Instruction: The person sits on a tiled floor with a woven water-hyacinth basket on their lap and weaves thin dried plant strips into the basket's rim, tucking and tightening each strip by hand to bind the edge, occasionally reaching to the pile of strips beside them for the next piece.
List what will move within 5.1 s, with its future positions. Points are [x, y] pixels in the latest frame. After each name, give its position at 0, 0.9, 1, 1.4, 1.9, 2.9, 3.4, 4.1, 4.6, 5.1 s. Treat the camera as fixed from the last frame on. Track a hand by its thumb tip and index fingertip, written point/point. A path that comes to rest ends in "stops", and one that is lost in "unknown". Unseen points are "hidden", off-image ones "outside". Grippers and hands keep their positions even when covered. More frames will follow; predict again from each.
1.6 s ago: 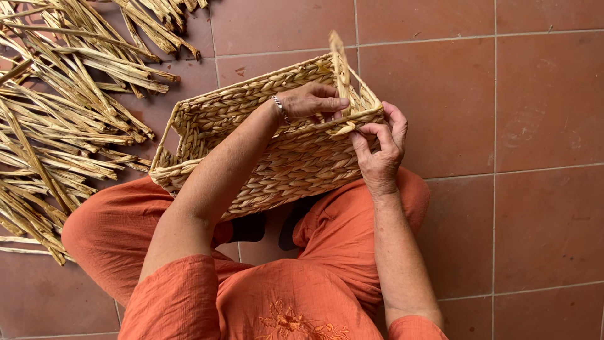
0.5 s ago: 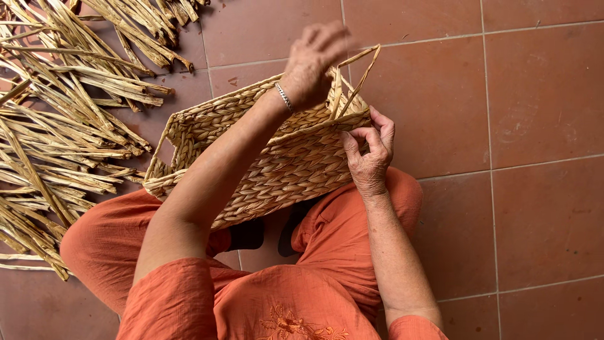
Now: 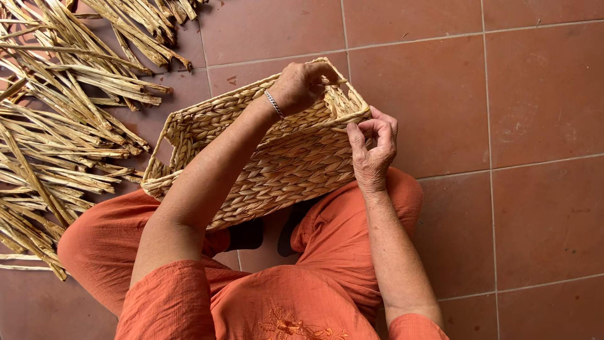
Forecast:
thin dried plant strip: [330, 93] [339, 119] [340, 116] [345, 120] [367, 136] [444, 196] [388, 135] [349, 116] [347, 114] [363, 126]
left hand: [327, 89]/[334, 88] [346, 121]/[347, 118] [347, 121]/[345, 117] [344, 119]/[348, 118] [341, 126]/[331, 81] [336, 121]/[337, 115] [338, 135]/[340, 122] [344, 121]/[336, 110] [338, 114]/[351, 110] [352, 110]/[351, 113]
right hand: [351, 126]/[360, 129] [351, 126]/[364, 126] [351, 126]/[363, 126] [349, 126]/[356, 120] [388, 149]/[390, 148] [578, 281]/[557, 293] [508, 165]/[526, 158] [361, 135]/[352, 116] [357, 134]/[350, 112] [363, 128]/[370, 116]

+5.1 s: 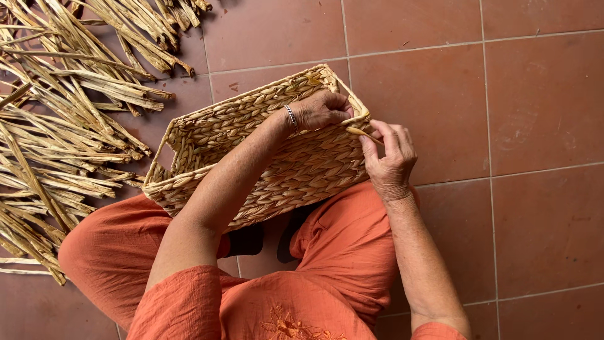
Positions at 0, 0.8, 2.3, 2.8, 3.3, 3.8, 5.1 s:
rectangular woven basket: [259, 149] [272, 150] [277, 144] [275, 148] [269, 154] [272, 159] [271, 182]
thin dried plant strip: [363, 134] [379, 125] [390, 138] [390, 147] [388, 161] [401, 171] [330, 278]
left hand: [352, 117]/[352, 120] [273, 118]/[278, 104] [243, 134]/[237, 133] [266, 139]/[263, 133] [280, 155]/[272, 145] [314, 178]/[308, 154] [283, 286]/[277, 266]
right hand: [363, 136]/[370, 124] [381, 119]/[381, 117] [386, 97]/[388, 104] [385, 106]/[387, 111] [382, 125]/[383, 127] [391, 148]/[389, 144] [298, 282]/[303, 273]

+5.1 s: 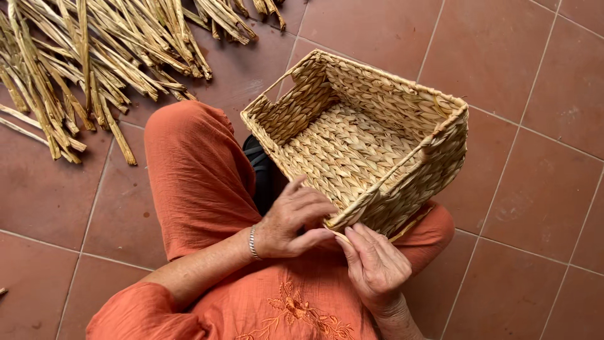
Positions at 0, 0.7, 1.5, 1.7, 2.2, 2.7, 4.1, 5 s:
rectangular woven basket: [361, 142] [350, 141] [344, 137] [345, 136] [343, 133] stops
thin dried plant strip: [377, 241] [391, 224] [326, 294] [322, 285] [321, 276] [331, 266] [360, 112] [269, 121]
left hand: [329, 233]/[332, 214] [308, 206]/[306, 196] [297, 193]/[308, 190] [297, 191]/[308, 191] [305, 191]/[316, 185] [308, 187]/[315, 186] [337, 171]/[331, 170] [253, 15]/[255, 38]
right hand: [341, 236]/[352, 229] [466, 246]/[474, 231] [310, 222]/[317, 219] [304, 211]/[307, 208] [311, 198]/[313, 201] [309, 199]/[317, 197] [298, 209]/[349, 175] [304, 214]/[329, 182]

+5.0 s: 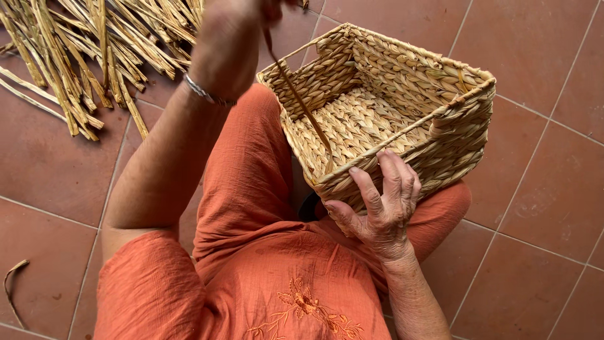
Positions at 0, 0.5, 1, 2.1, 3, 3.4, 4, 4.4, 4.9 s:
thin dried plant strip: [300, 102] [343, 163] [344, 162] [349, 170] [469, 213] [479, 144] [459, 131] [462, 120] [363, 109]
left hand: outside/[291, 10] [336, 166]/[343, 159] [348, 169]/[348, 166] [344, 171]/[351, 167] [347, 182]/[340, 175] [351, 177]/[348, 168] [344, 178]/[345, 173] [388, 117]/[396, 130] [340, 101]/[354, 105]
right hand: [328, 201]/[357, 169] [324, 203]/[354, 172] [325, 201]/[357, 171] [351, 179]/[358, 178] outside [382, 178]/[392, 155] [389, 149]/[392, 150] [379, 152]/[385, 150] [381, 164]/[379, 158]

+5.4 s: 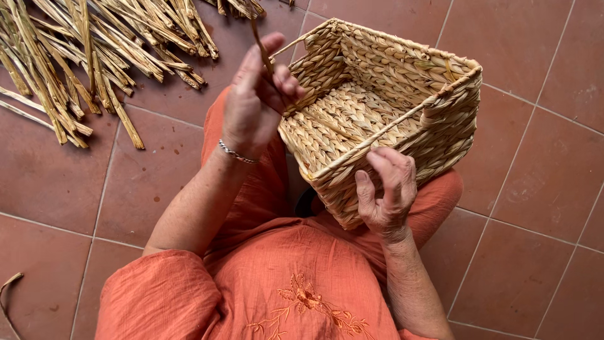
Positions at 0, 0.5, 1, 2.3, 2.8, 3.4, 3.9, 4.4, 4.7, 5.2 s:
thin dried plant strip: [293, 106] [339, 152] [346, 153] [353, 155] [401, 210] [311, 200] [332, 212] [382, 166] [364, 157] [370, 159]
left hand: [253, 54]/[277, 45] [336, 149]/[338, 145] [342, 152]/[342, 151] [346, 154]/[356, 148] [350, 173]/[354, 134] [349, 162]/[346, 142] [336, 167]/[342, 136] [323, 161]/[326, 159] [325, 165]/[326, 164] [335, 163]/[335, 164]
right hand: [360, 170]/[371, 154] [357, 174]/[356, 158] [358, 175]/[356, 158] [350, 166]/[366, 162] [508, 284]/[483, 273] [251, 316]/[259, 305] [329, 280]/[329, 265] [391, 194]/[406, 185] [344, 176]/[346, 165] [348, 176]/[339, 168]

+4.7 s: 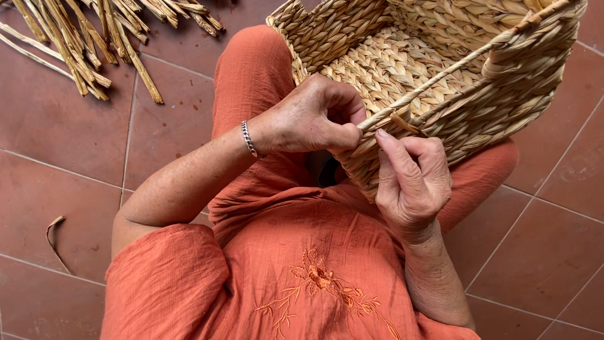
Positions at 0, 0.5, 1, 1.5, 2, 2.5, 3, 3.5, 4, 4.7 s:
thin dried plant strip: [404, 125] [410, 128] [407, 126] [410, 127] [412, 125] [414, 126] [402, 127] [339, 104] [356, 118] [303, 82]
left hand: [354, 132]/[356, 130] [367, 130]/[366, 131] [365, 133]/[364, 131] [371, 130]/[366, 133] [354, 119]/[369, 125] [365, 134]/[376, 124] [342, 114]/[342, 112] [319, 99]/[311, 75] [358, 123]/[367, 119] [321, 121]/[352, 127]
right hand: [377, 147]/[381, 134] [380, 146]/[371, 136] [392, 149]/[400, 140] [383, 146]/[378, 136] [385, 151]/[375, 133] [383, 145]/[382, 133] [387, 151]/[392, 141] [382, 144]/[408, 112] [383, 134]/[393, 123] [410, 108]/[416, 76]

